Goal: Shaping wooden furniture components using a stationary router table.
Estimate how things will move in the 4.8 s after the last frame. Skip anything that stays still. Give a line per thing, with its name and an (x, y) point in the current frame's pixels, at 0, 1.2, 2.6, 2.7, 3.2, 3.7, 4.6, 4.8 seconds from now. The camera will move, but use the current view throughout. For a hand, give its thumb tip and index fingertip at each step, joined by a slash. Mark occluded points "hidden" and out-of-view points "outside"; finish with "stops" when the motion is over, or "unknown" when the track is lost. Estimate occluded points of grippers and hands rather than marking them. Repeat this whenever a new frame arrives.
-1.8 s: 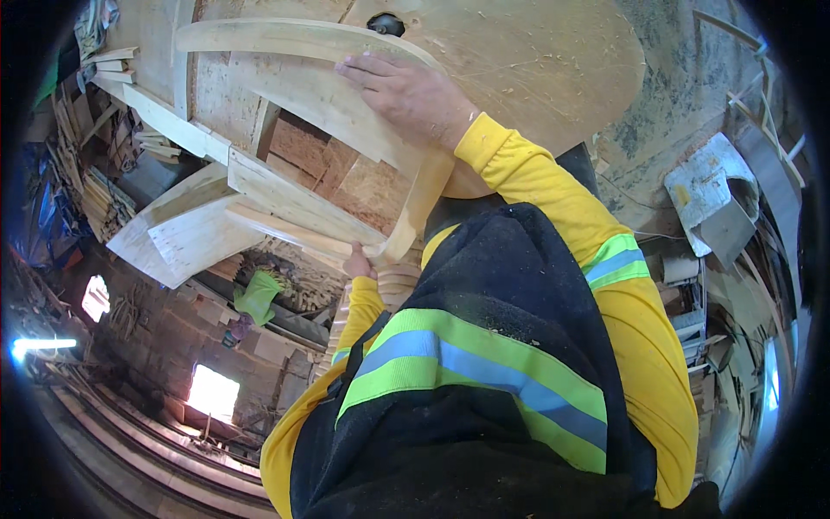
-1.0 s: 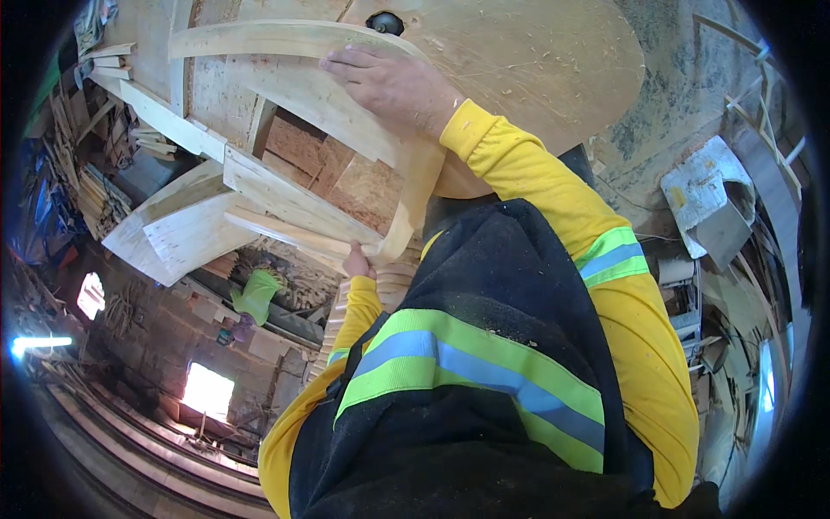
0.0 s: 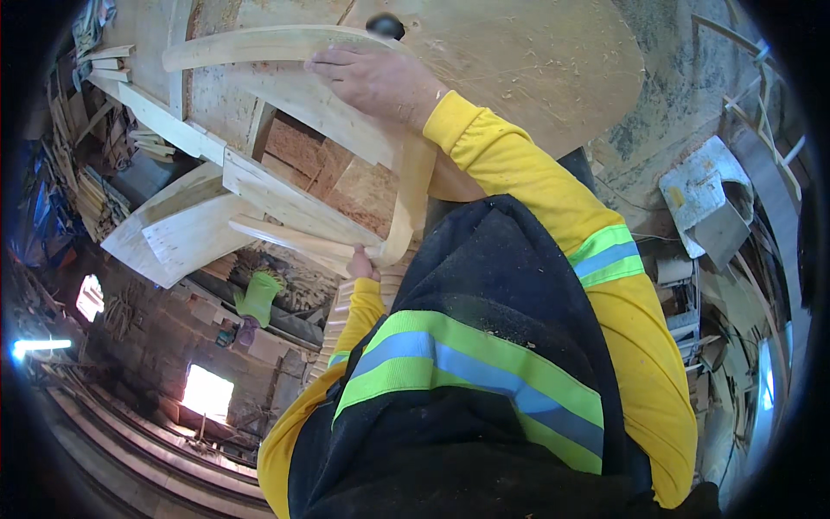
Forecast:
curved U-shaped wooden chair frame: (416, 158) (416, 161) (427, 149) (428, 148) (426, 147) (429, 144) (448, 137) (429, 138)
left hand: (360, 241)/(366, 250) (359, 239)/(368, 249) (366, 240)/(382, 244) stops
right hand: (344, 84)/(319, 71) (334, 82)/(313, 70) (334, 75)/(303, 63) (332, 75)/(300, 64) (324, 77)/(293, 66) (328, 77)/(301, 67) unknown

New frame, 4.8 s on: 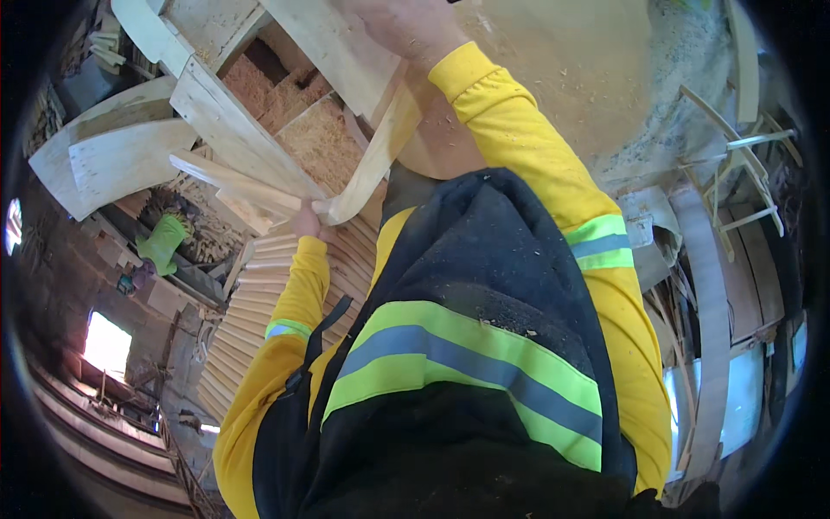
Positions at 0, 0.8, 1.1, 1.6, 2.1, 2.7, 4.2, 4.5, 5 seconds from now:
curved U-shaped wooden chair frame: (405, 109) (381, 38) (389, 35) (400, 99) (405, 111) (408, 112) stops
left hand: (302, 198)/(313, 203) (292, 187)/(284, 197) (301, 187)/(279, 208) (293, 188)/(273, 203) (297, 193)/(275, 201) (292, 191)/(266, 202) stops
right hand: (357, 3)/outside (352, 118)/(349, 101) (365, 113)/(358, 97) (384, 88)/(374, 68) (391, 87)/(384, 73) (394, 86)/(386, 71) (399, 84)/(391, 71) stops

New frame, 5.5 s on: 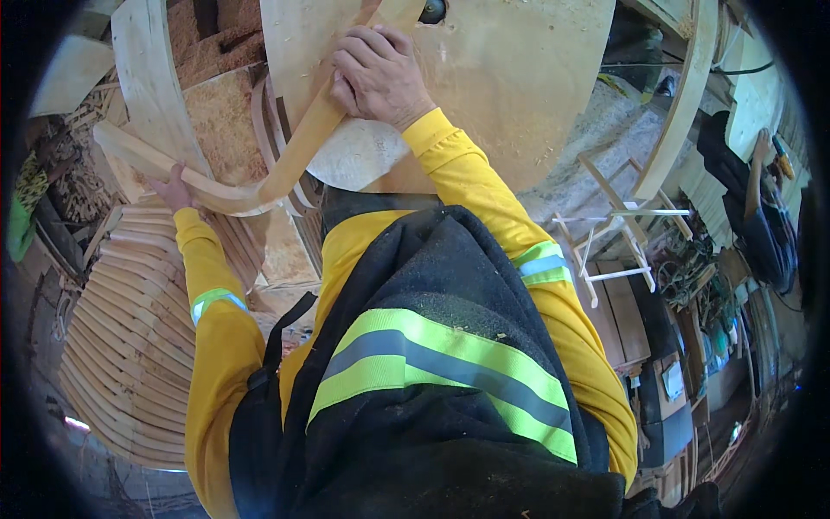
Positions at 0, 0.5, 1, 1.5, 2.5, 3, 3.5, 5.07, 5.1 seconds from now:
curved U-shaped wooden chair frame: (327, 110) (326, 111) (324, 111) (325, 112) (314, 98) (320, 108) (302, 101) (359, 68) (363, 70)
left hand: (179, 161)/(150, 166) (178, 160)/(153, 166) (178, 162)/(148, 165) (179, 161)/(150, 164) (183, 151)/(148, 166) (238, 108)/(204, 80) (289, 95)/(289, 68) (382, 21)/outside (383, 19)/outside
right hand: (336, 77)/(337, 63) (336, 76)/(339, 63) (338, 76)/(336, 62) (339, 75)/(340, 62) (345, 66)/(341, 24) (335, 48)/(340, 8) (324, 50)/(329, 14) (284, 183)/(276, 155) (288, 183)/(280, 154)

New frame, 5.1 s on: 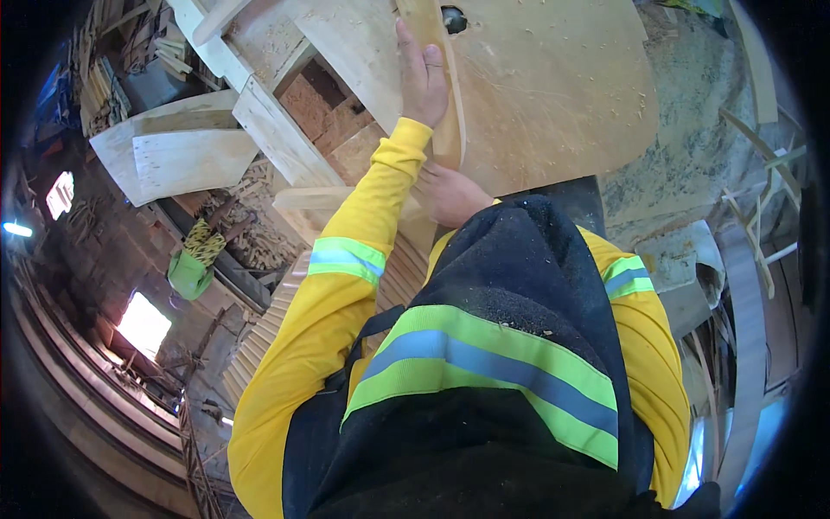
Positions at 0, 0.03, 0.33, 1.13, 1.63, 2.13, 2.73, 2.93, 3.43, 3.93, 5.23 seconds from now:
curved U-shaped wooden chair frame: (446, 91) (449, 91) (457, 90) (468, 80) (472, 82) (468, 72) (435, 33) (445, 27) (447, 57) (434, 63) (459, 60)
left hand: (432, 47)/(396, 23) (432, 45)/(396, 22) (430, 32)/(391, 16) (426, 19)/(384, 10) (418, 16)/(387, 9) (412, 18)/(371, 16) (397, 182)/(398, 190) (411, 203)/(409, 214) (431, 221)/(433, 223) (438, 227)/(433, 234) (406, 26)/(361, 21)
right hand: (427, 204)/(414, 182) (430, 203)/(417, 181) (451, 203)/(433, 179) (483, 199)/(464, 175) (492, 198)/(488, 174) (490, 180)/(479, 170) (492, 181)/(477, 171) (497, 181)/(480, 172) (505, 195)/(489, 181) (498, 164)/(481, 148) (528, 165)/(524, 106)

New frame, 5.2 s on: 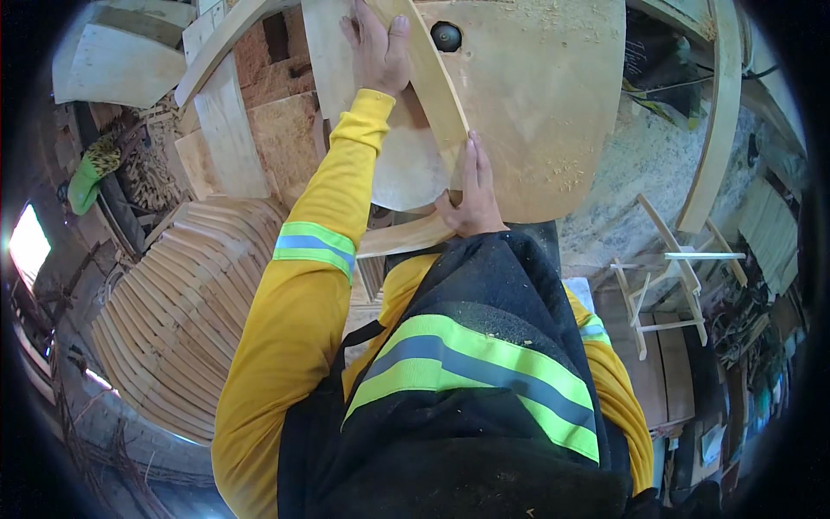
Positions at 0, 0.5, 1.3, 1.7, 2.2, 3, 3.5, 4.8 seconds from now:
left hand: (402, 22)/outside (394, 21)/outside (391, 16)/(355, 0) (385, 15)/outside (376, 12)/outside (372, 29)/(356, 1) (369, 11)/outside outside
right hand: (446, 193)/(468, 141) (450, 189)/(472, 137) (455, 184)/(473, 130) (454, 183)/(472, 128) (436, 203)/(429, 171) (427, 199)/(430, 190) (428, 196)/(430, 186) (429, 188)/(431, 179)

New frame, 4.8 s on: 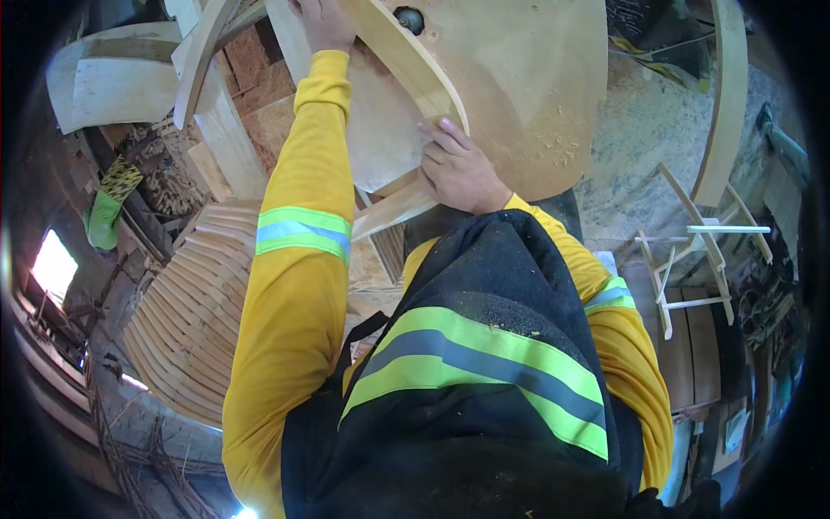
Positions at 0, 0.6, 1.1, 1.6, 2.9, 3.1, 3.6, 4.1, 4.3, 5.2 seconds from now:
curved U-shaped wooden chair frame: (401, 54) (395, 49) (385, 42) (378, 36) (399, 42) (401, 42) (395, 41) stops
right hand: (424, 171)/(426, 161) (426, 169)/(427, 158) (420, 163)/(428, 151) (421, 145)/(428, 134) (415, 158)/(425, 147) (412, 154)/(425, 141) (410, 148)/(420, 134) (405, 144)/(419, 129) (405, 142)/(417, 128) (402, 133)/(413, 117)

